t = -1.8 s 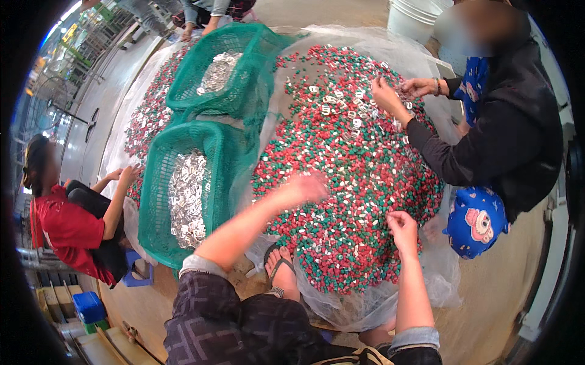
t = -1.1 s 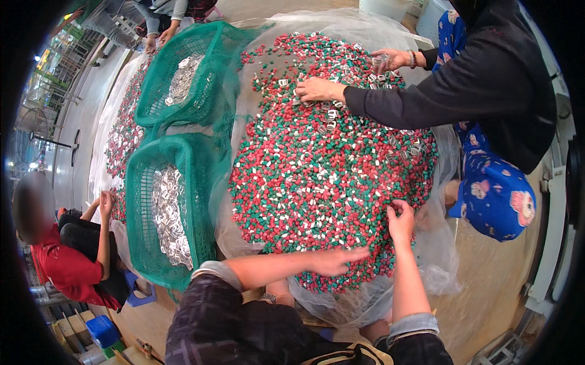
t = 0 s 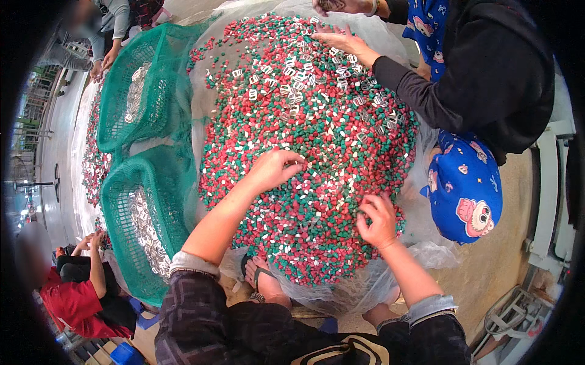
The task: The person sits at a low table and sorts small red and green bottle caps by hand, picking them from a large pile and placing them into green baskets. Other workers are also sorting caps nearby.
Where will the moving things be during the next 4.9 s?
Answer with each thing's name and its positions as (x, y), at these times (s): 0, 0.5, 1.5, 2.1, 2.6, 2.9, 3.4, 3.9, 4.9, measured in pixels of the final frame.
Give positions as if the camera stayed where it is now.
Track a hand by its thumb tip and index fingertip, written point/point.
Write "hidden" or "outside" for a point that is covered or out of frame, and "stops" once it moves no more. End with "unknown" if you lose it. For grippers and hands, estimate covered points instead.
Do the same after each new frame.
left hand: (302, 169)/(304, 165) (301, 231)/(301, 223) (180, 178)/(169, 157) (271, 103)/(265, 93) (366, 99)/(353, 89) (359, 128)/(356, 124) (310, 210)/(311, 201) (333, 171)/(334, 160) (282, 185)/(277, 180)
right hand: (361, 216)/(364, 210) (366, 186)/(371, 177) (378, 170)/(385, 162) (380, 113)/(396, 105) (379, 107)/(396, 106) (359, 134)/(363, 130) (327, 225)/(327, 206) (337, 138)/(340, 129) (364, 183)/(365, 174)

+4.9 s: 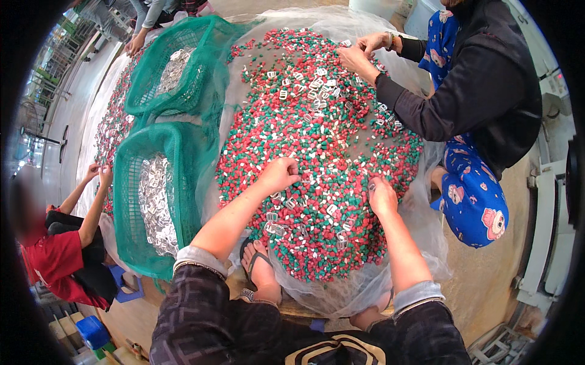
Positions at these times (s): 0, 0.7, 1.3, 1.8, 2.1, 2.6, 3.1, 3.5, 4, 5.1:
left hand: (296, 179)/(293, 173) (287, 192)/(299, 187) (294, 213)/(290, 207) (303, 232)/(300, 225) (292, 219)/(289, 215) (321, 228)/(326, 223) (325, 243)/(324, 235) (316, 238)/(306, 233) (300, 224)/(286, 223) (306, 239)/(307, 229)
right hand: (371, 191)/(373, 183) (346, 202)/(343, 200) (353, 204)/(357, 203) (353, 225)/(359, 219) (359, 219)/(366, 219) (351, 226)/(362, 222) (353, 237)/(351, 229) (350, 237)/(354, 228) (354, 235)/(357, 229) (354, 233)/(352, 224)

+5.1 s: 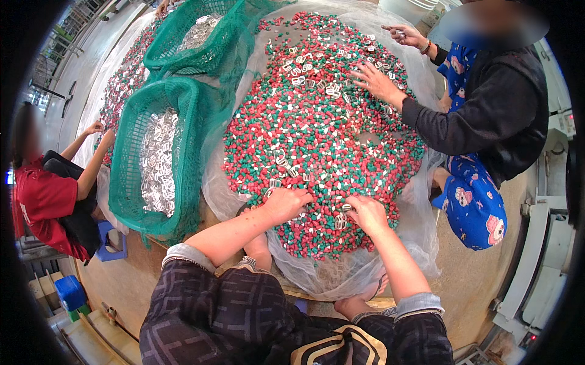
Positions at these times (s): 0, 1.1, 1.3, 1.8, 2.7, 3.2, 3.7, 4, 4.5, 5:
handful of silver metal buckles: hidden (260, 173) (262, 170) (261, 174) (290, 197) (302, 197) (306, 200) stops
left hand: (304, 211)/(308, 201) (261, 164)/(263, 166) (274, 175)/(268, 172) (274, 183)/(271, 177) (279, 175)/(291, 181) (300, 183)/(304, 183) (300, 187)/(308, 171) (295, 194)/(302, 179) (296, 196)/(300, 179) (293, 184)/(287, 176)
right hand: (352, 213)/(351, 204) (344, 228)/(343, 215) (343, 226)/(345, 216) (338, 207)/(336, 203) (312, 189)/(295, 177) (317, 185)/(309, 176) (321, 181)/(307, 171) (323, 181)/(302, 164) (326, 180)/(302, 161) (315, 178)/(297, 172)

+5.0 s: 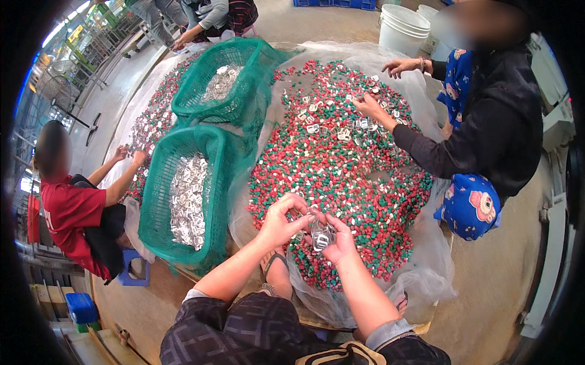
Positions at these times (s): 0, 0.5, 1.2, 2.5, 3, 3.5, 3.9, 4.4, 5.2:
handful of silver metal buckles: (321, 235) (319, 236) (325, 236) (312, 225) (303, 225) (209, 200) hidden hidden hidden
left hand: (309, 219)/(303, 213) (291, 221)/(290, 211) (292, 216)/(290, 210) (307, 209)/(323, 210) (301, 214)/(314, 215) (197, 187)/(206, 184) (283, 224)/(284, 216) (300, 232)/(298, 227) (303, 221)/(304, 220)
right hand: (329, 214)/(313, 210) (324, 216)/(312, 216) (332, 211)/(322, 220) (313, 219)/(311, 220) (296, 220)/(307, 203) (343, 211)/(346, 203) (330, 222)/(332, 219) (310, 233)/(310, 228) (321, 223)/(317, 221)

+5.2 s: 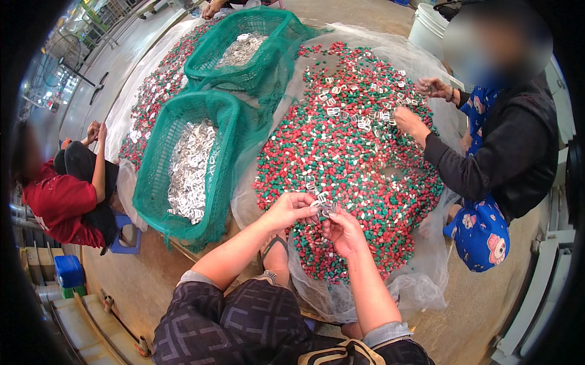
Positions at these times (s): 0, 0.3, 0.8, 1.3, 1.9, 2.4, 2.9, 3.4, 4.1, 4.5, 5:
small cluster of silver buckles: (323, 208) (323, 210) (325, 205) (323, 200) (324, 213) (326, 213) (331, 219) (315, 236) (322, 236) (348, 236) hidden
silver metal buckle: hidden hidden hidden hidden hidden hidden hidden hidden (313, 232) (227, 148) hidden
left hand: (315, 209)/(316, 208) (314, 209)/(316, 208) (312, 208)/(313, 206) (309, 204)/(313, 201) (313, 209)/(318, 205) (314, 210)/(317, 205) (320, 221)/(316, 213) (304, 239)/(298, 234) (310, 232)/(305, 228) (232, 157)/(228, 156) (300, 199)/(300, 190)
right hand: (333, 214)/(329, 210) (332, 213)/(327, 209) (333, 210)/(331, 208) (330, 208)/(332, 198) (338, 209)/(328, 204) (332, 207)/(330, 210) (335, 204)/(333, 210) (314, 225)/(316, 230) (323, 227)/(328, 232) (342, 226)/(348, 225) (339, 215)/(343, 206)

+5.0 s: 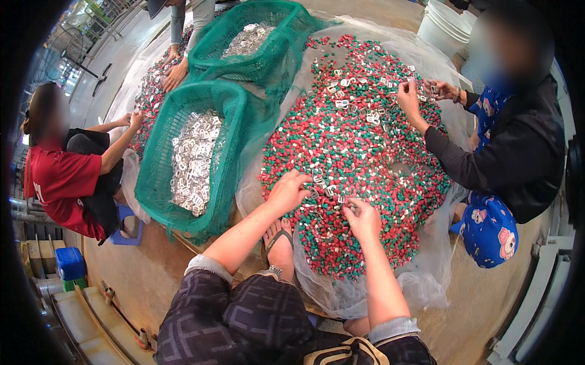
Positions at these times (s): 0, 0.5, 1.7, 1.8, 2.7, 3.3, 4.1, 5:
silver metal buckle: (318, 179) (320, 183) (324, 185) (325, 187) (309, 175) (307, 169) hidden (286, 172)
silver metal buckle: (329, 192) (329, 192) (329, 192) (329, 192) (333, 196) (336, 202) hidden hidden
left hand: (307, 193)/(307, 183) (319, 186)/(315, 185) (328, 192)/(326, 184) (329, 195)/(326, 185) (313, 179)/(312, 176) (314, 176)/(311, 171) (314, 187)/(314, 181) (296, 176)/(294, 173)
right hand: (346, 209)/(350, 200) (348, 198)/(350, 197) (346, 199)/(351, 196) (348, 199)/(352, 197) (332, 207)/(334, 194) (338, 202)/(340, 199) (319, 221)/(322, 215) (332, 221)/(330, 216)

